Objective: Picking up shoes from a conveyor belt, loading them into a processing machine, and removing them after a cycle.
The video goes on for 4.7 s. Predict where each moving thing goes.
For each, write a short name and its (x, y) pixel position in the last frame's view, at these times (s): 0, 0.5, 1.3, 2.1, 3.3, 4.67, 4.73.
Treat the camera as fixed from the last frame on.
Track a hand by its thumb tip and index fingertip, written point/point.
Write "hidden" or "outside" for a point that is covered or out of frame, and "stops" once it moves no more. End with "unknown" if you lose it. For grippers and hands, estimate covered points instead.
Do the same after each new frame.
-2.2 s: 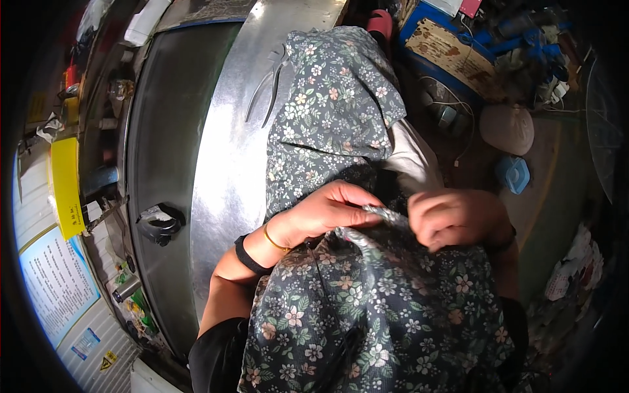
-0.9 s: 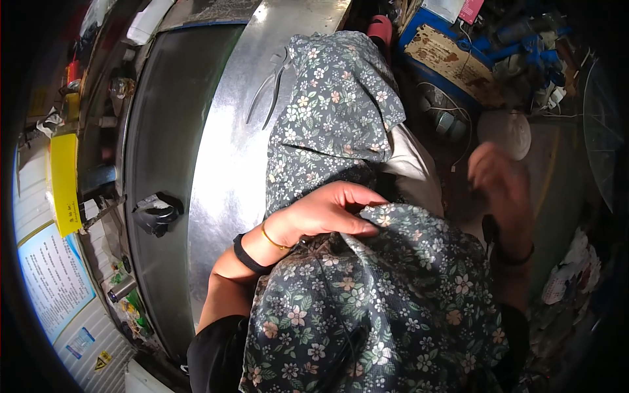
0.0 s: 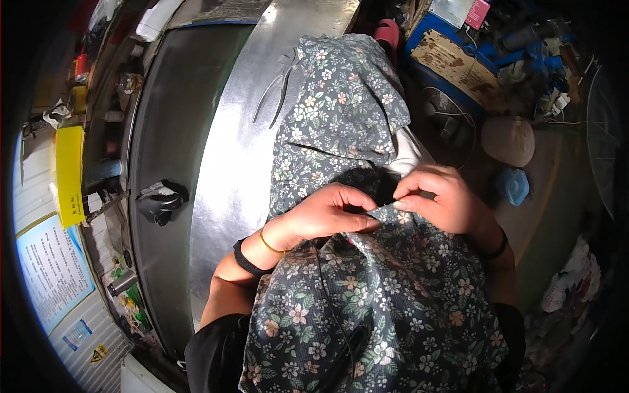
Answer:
left hand: (368, 227)/(379, 215) (371, 222)/(379, 217) (363, 242)/(370, 245) (361, 242)/(365, 234) (357, 237)/(356, 237) (362, 230)/(367, 231) (362, 226)/(369, 228)
right hand: (402, 205)/(404, 197) (389, 219)/(398, 208) (385, 231)/(382, 224) (418, 261)/(424, 254) (435, 185)/(434, 201) (395, 221)/(398, 216) (394, 220)/(397, 213)

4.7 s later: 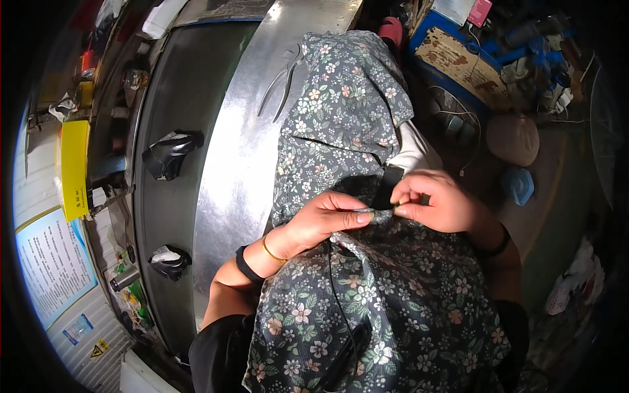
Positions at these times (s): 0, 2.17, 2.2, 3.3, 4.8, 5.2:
left hand: (366, 218)/(372, 220) (362, 210)/(370, 210) (362, 210)/(370, 210) (369, 220)/(377, 217) (372, 232)/(374, 227) (376, 233)/(386, 226)
right hand: (398, 212)/(401, 205) (413, 184)/(414, 183) (418, 179)/(418, 178) (382, 220)/(385, 214) (382, 207)/(383, 202) (394, 202)/(388, 193)

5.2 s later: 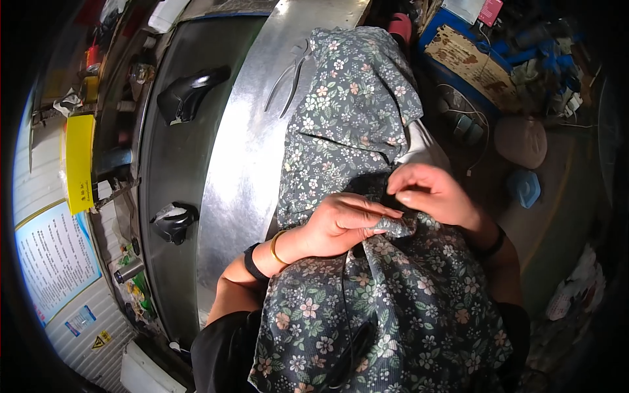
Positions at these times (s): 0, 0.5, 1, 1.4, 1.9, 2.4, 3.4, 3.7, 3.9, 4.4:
left hand: (381, 233)/(391, 227) (371, 228)/(386, 222) (384, 231)/(394, 227) (386, 223)/(392, 218) (382, 221)/(385, 213) (365, 229)/(379, 218) (368, 224)/(373, 215) (367, 218)/(368, 211) (367, 214)/(365, 209) (363, 223)/(364, 219)
right hand: (400, 202)/(394, 193) (398, 225)/(406, 218) (406, 235)/(416, 227) (435, 166)/(433, 160) (397, 220)/(404, 214) (395, 223)/(394, 210) (409, 203)/(409, 203) (387, 198)/(388, 189) (391, 210)/(392, 202) (383, 222)/(384, 213)

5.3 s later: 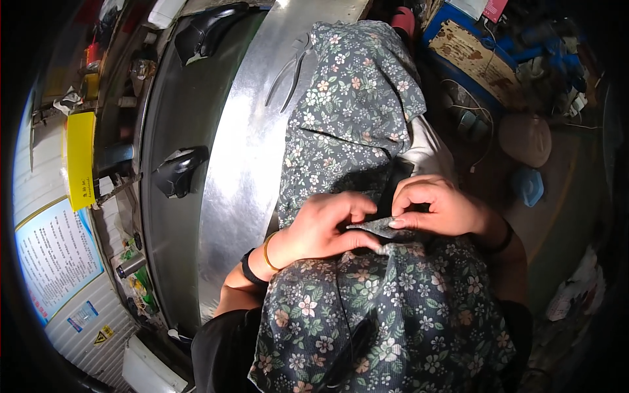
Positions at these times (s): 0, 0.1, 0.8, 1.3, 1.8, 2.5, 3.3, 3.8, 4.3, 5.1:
black shoe with white insole: (206, 33) (206, 33) (206, 33) (206, 12) (229, 13) (375, 123) (370, 120) (358, 106) (332, 135) (326, 116)
left hand: (371, 235)/(370, 220) (376, 236)/(375, 221) (376, 229)/(382, 220) (232, 15)/(230, 27) (242, 37)/(238, 37) (383, 98)/(341, 25) (370, 84)/(346, 45) (322, 60)/(320, 49) (334, 143)/(303, 104) (364, 75)/(361, 44)
right hand: (395, 227)/(399, 217) (394, 228)/(399, 216) (388, 220)/(394, 212) (493, 121)/(484, 134) (460, 122)/(455, 129) (369, 73)/(360, 38) (387, 86)/(393, 72) (377, 118)/(392, 87) (363, 146)/(389, 98) (372, 62)/(346, 49)

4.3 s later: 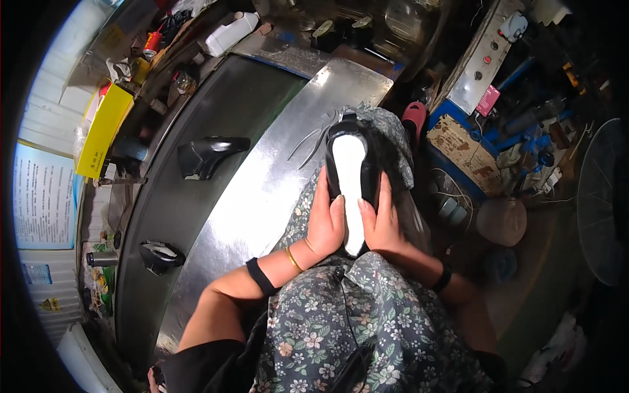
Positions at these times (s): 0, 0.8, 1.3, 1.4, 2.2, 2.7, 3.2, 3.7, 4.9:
black shoe with white insole: (352, 185) (359, 180) (417, 189) (425, 200) (390, 54) (379, 52) stops
black shoe with white insole: (209, 156) (209, 156) (209, 156) (209, 156) (225, 130) (243, 119) (364, 179) (389, 169) (364, 174)
left hand: (343, 198)/(326, 165) (374, 153)/(376, 131) (424, 234)/(430, 162) (421, 255)/(446, 201) (236, 135)/(223, 142) (244, 146)/(246, 136) (329, 125)/(345, 127) (388, 148)/(385, 116) (347, 138)/(338, 129)
right hand: (362, 205)/(387, 173) (382, 144)/(366, 132) (445, 171)/(425, 149) (460, 198)/(440, 188) (384, 78)/(398, 68) (431, 173)/(428, 168) (356, 170)/(356, 139) (398, 198)/(396, 193) (370, 187)/(387, 167)

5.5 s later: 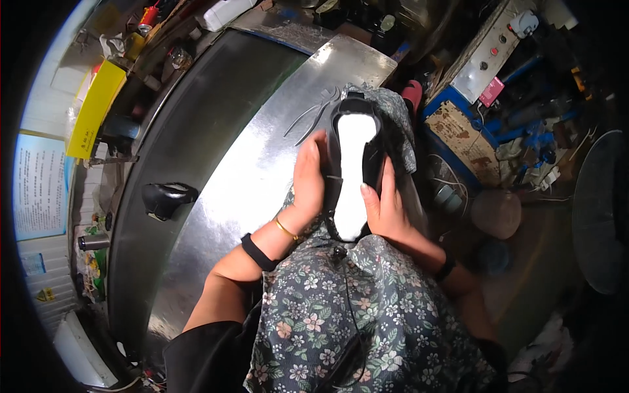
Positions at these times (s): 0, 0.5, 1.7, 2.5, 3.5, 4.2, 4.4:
black shoe with white insole: (354, 167) (361, 169) (254, 150) outside outside outside hidden
black shoe with white insole: (168, 198) (168, 198) (168, 198) (168, 198) (170, 166) (355, 144) (352, 181)
left hand: (316, 137)/(328, 127) (370, 134)/(378, 115) (223, 117)/(232, 107) outside (193, 170)/(162, 184) (356, 202)/(340, 111) (383, 156)/(373, 90)
right hand: (361, 191)/(387, 154) (378, 123)/(363, 116) (349, 129)/(346, 119) (336, 157)/(329, 151) (354, 120)/(350, 116) (441, 64)/(427, 54) (384, 127)/(377, 109)

